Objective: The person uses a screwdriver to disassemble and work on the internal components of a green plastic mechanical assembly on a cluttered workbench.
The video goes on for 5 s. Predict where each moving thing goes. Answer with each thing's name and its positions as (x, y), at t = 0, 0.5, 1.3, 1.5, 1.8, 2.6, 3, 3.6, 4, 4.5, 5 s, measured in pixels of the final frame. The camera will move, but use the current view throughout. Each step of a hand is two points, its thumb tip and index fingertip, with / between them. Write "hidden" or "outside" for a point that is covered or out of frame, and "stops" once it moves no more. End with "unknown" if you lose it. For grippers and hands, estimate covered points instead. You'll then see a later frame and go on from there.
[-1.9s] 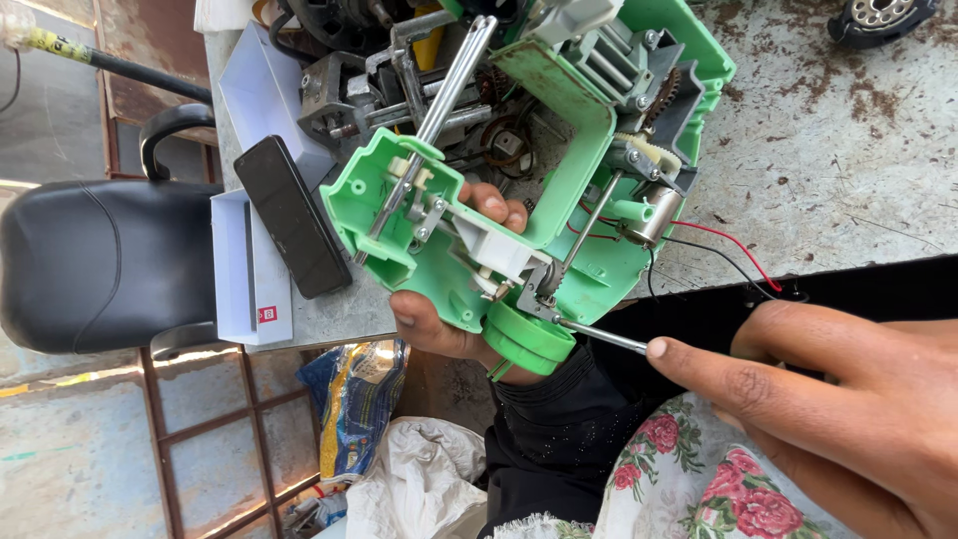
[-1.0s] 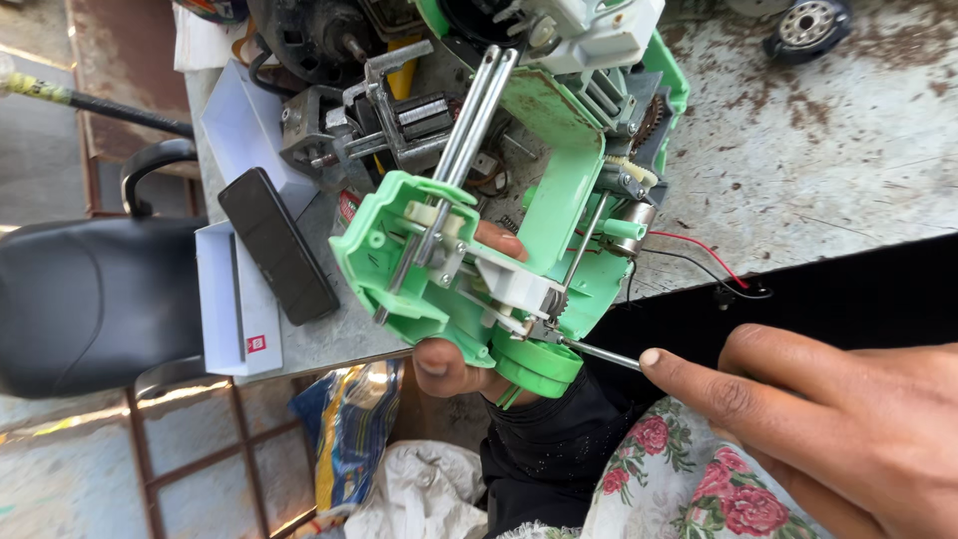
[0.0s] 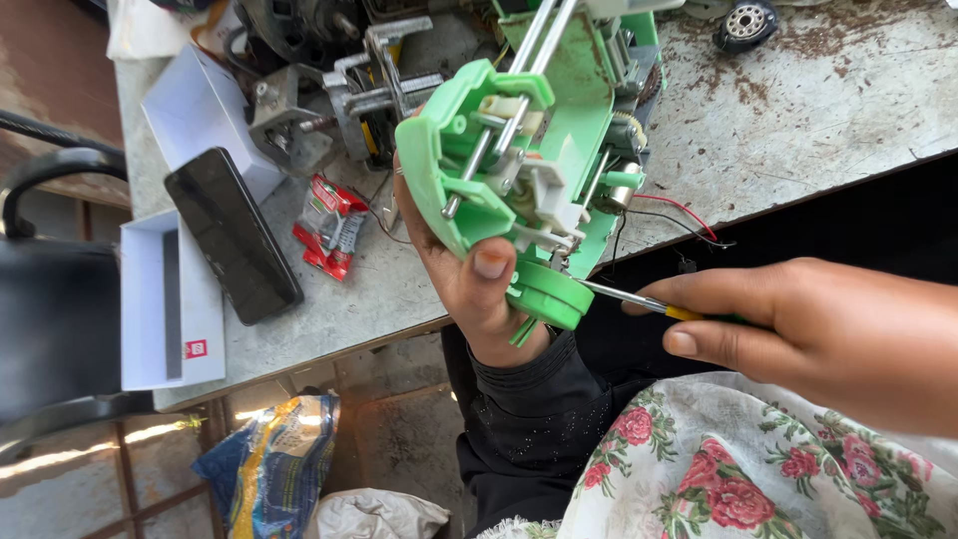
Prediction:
green plastic mini sewing machine assembly: (539, 127) (521, 128) (513, 147) (511, 140) (495, 146) (505, 128) (509, 120) (496, 142) (522, 163) (520, 168) (520, 159)
green-handled screwdriver with yellow collar: (696, 314) (593, 280) (719, 291) (719, 309) (693, 299) (686, 300) (683, 290) (741, 326) (703, 344) (674, 330) (671, 258)
left hand: (496, 251)/(434, 136) (413, 218)/(434, 145) (468, 236)/(414, 141) (463, 226)/(426, 144) (456, 230)/(420, 140) (477, 243)/(382, 119) (458, 200)/(379, 121) (414, 216)/(385, 137) (403, 253)/(406, 155) (431, 279)/(366, 147) (425, 254)/(448, 168)
right hand: (694, 349)/(665, 314) (740, 332)/(630, 243) (724, 345)/(638, 273) (710, 319)/(654, 266) (755, 330)/(647, 292) (725, 353)/(640, 281) (695, 340)/(630, 247) (763, 367)/(719, 297) (725, 371)/(678, 327) (686, 355)/(650, 312) (664, 302)/(655, 240)

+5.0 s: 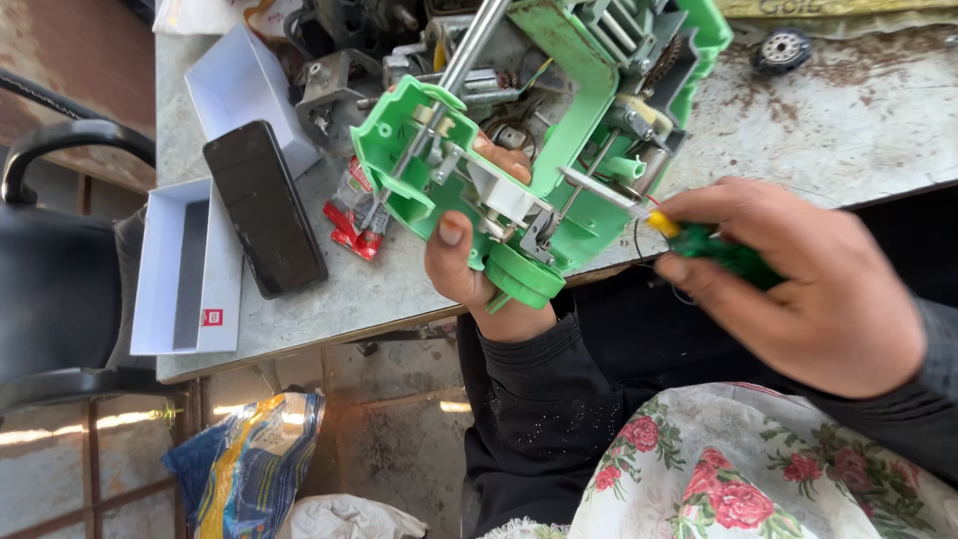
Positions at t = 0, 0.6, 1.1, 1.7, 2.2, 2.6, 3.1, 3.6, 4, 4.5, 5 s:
green plastic mini sewing machine assembly: (554, 135) (566, 147) (566, 145) (589, 125) (565, 138) (560, 132) (547, 118) (558, 113) (562, 113) (556, 112) (555, 106)
green-handled screwdriver with yellow collar: (686, 238) (655, 274) (676, 306) (675, 312) (684, 320) (680, 310) (678, 302) (687, 283) (683, 299) (621, 271) (723, 280)
left hand: (458, 214)/(482, 142) (456, 207)/(491, 140) (449, 211)/(481, 131) (550, 237)/(448, 93) (462, 240)/(399, 112) (482, 234)/(412, 115) (542, 207)/(427, 102) (527, 195)/(432, 90) (541, 203)/(433, 92) (539, 198)/(431, 92) (537, 186)/(426, 81)
right hand: (677, 280)/(671, 221) (657, 309)/(633, 257) (682, 336)/(646, 275) (678, 340)/(643, 268) (702, 354)/(649, 280) (690, 348)/(642, 271) (684, 332)/(652, 254) (729, 332)/(647, 259) (682, 316)/(643, 267) (701, 353)/(644, 255) (714, 316)/(659, 255)

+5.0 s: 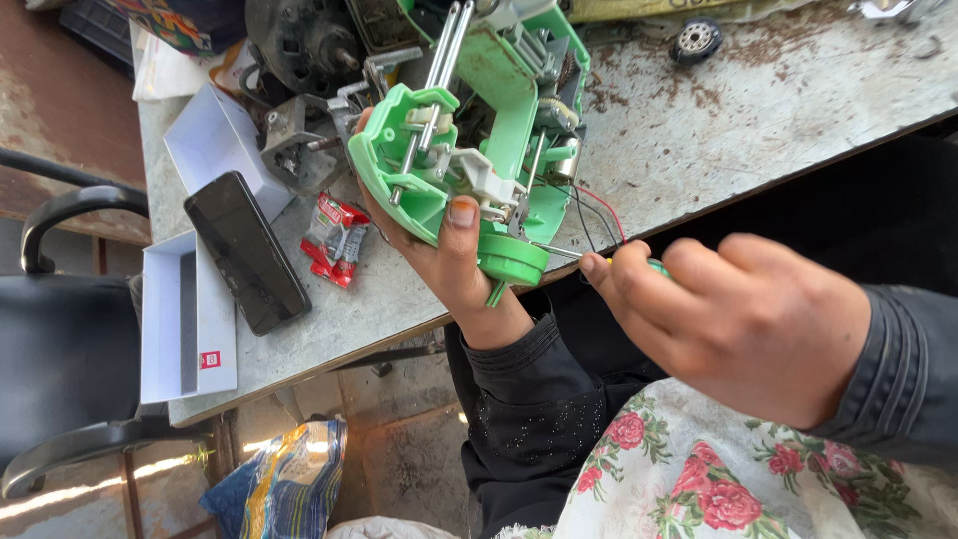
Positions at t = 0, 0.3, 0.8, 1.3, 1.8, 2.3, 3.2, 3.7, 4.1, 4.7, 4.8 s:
green plastic mini sewing machine assembly: (479, 132) (477, 129) (467, 128) (469, 114) (461, 116) (465, 111) (453, 108) (465, 126) (483, 160) (472, 175) (474, 175)
green-handled screwdriver with yellow collar: (654, 268) (654, 240) (619, 260) (650, 252) (644, 241) (633, 243) (636, 256) (678, 211) (646, 277) (633, 299) (638, 302)
left hand: (466, 204)/(368, 123) (459, 201)/(371, 132) (453, 198)/(364, 130) (458, 193)/(379, 125) (449, 195)/(369, 129) (466, 188)/(380, 120) (451, 191)/(372, 128) (424, 205)/(376, 148) (399, 251)/(398, 178) (424, 263)/(373, 188) (426, 261)/(368, 187)
right hand: (653, 301)/(594, 252) (654, 271)/(693, 232) (659, 292)/(641, 261) (643, 284)/(653, 246) (651, 269)/(655, 227) (684, 272)/(636, 233) (645, 276)/(645, 223) (688, 251)/(662, 208) (672, 300)/(636, 258) (654, 331)/(620, 279) (659, 331)/(624, 279)

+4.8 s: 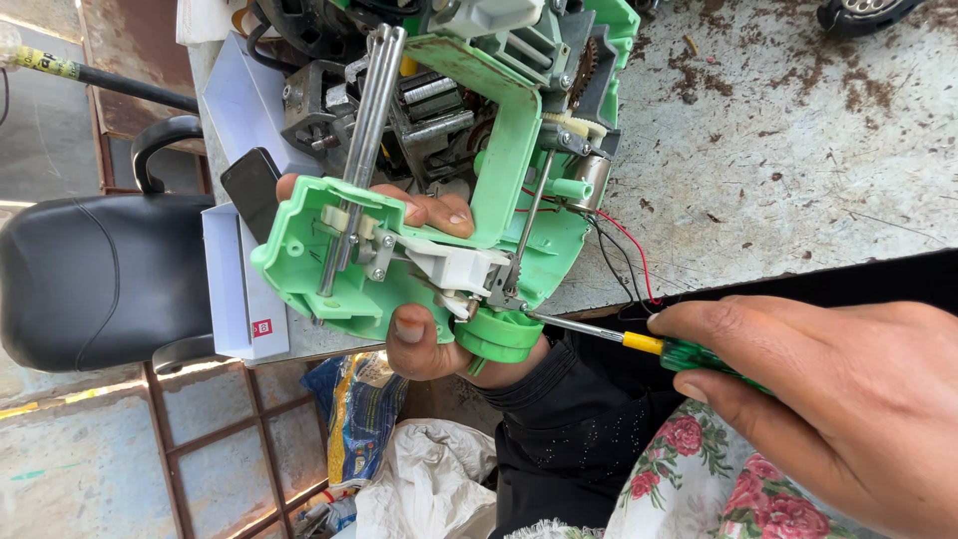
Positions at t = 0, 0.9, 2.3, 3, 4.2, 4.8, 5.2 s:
green plastic mini sewing machine assembly: (482, 192) (484, 177) (468, 149) (464, 147) (449, 166) (445, 150) (439, 154)
green-handled screwdriver with yellow collar: (675, 353) (663, 356) (682, 331) (694, 323) (691, 348) (702, 320) (686, 356)
left hand: (412, 308)/(360, 200) (458, 290)/(338, 179) (462, 262)/(346, 141) (470, 258)/(359, 149) (472, 268)/(360, 152) (468, 255)/(350, 146) (466, 262)/(359, 147)
right hand: (694, 395)/(662, 321) (713, 429)/(638, 333) (702, 361)/(704, 323) (680, 347)/(709, 323) (679, 385)/(693, 333) (686, 355)/(737, 316) (663, 391)/(704, 350)

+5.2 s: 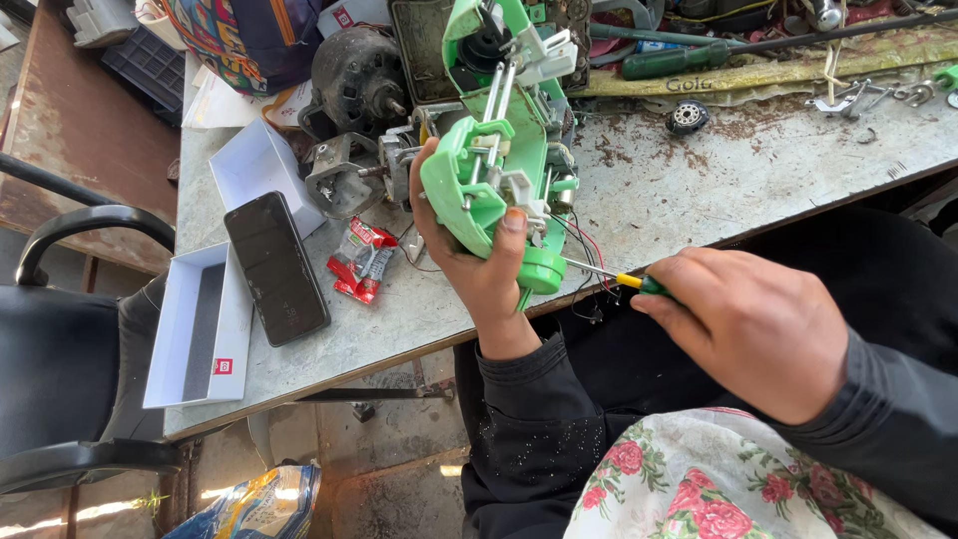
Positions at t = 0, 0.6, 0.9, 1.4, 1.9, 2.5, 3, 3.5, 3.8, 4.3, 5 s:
green plastic mini sewing machine assembly: (500, 150) (506, 144) (509, 144) (506, 143) (499, 146) (485, 180) (478, 179) (509, 191) (525, 190) (541, 177) (550, 168)
green-handled screwdriver with yellow collar: (650, 286) (653, 292) (648, 290) (630, 276) (634, 311) (665, 424) (666, 424) (696, 352) (660, 345) (641, 344) (653, 328)
left hand: (516, 213)/(435, 153) (518, 215)/(435, 148) (528, 210)/(445, 147) (540, 221)/(447, 142) (545, 230)/(436, 154) (491, 223)/(409, 175) (435, 232)/(414, 192) (422, 265)/(444, 195) (494, 252)/(427, 165) (522, 251)/(445, 157) (540, 242)/(436, 149)
right hand: (639, 312)/(659, 283) (646, 310)/(659, 282) (648, 317)/(643, 276) (657, 305)/(638, 269) (645, 323)/(626, 255) (633, 383)/(620, 362) (678, 409)/(638, 392) (731, 382)/(694, 344) (698, 371)/(667, 341) (684, 365)/(644, 341) (683, 375)/(662, 304)

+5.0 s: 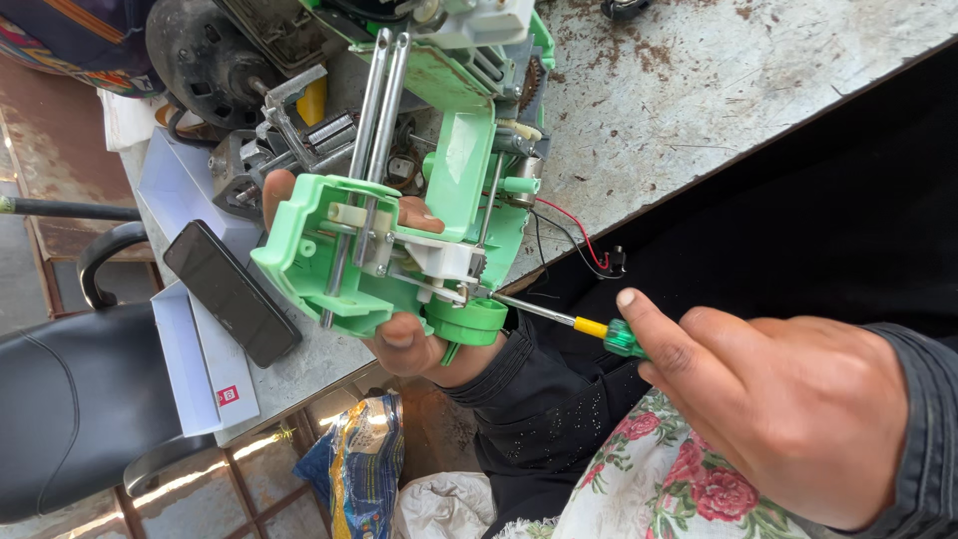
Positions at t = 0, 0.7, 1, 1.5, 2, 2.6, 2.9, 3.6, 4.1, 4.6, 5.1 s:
green plastic mini sewing machine assembly: (431, 180) (413, 167) (379, 179) (321, 235) (334, 262) (324, 271) (315, 273) (315, 281) (309, 282) (309, 278) (321, 293)
green-handled screwdriver with yellow collar: (620, 337) (641, 302) (644, 312) (655, 335) (672, 349) (662, 337) (672, 329) (680, 329) (703, 305) (640, 355) (682, 335)
left hand: (414, 322)/(289, 188) (425, 320)/(297, 181) (384, 332)/(285, 193) (390, 350)/(274, 217) (430, 337)/(295, 243) (423, 336)/(286, 246) (423, 341)/(279, 253) (425, 349)/(283, 262) (404, 356)/(283, 254) (422, 348)/(280, 256) (428, 348)/(283, 283)
right hand: (662, 391)/(627, 306) (678, 339)/(645, 263) (650, 344)/(644, 272) (658, 366)/(637, 303) (662, 369)/(657, 308) (647, 353)/(647, 310) (670, 351)/(644, 302) (683, 361)/(659, 300) (728, 327)/(690, 259) (662, 369)/(618, 340) (668, 357)/(679, 314)

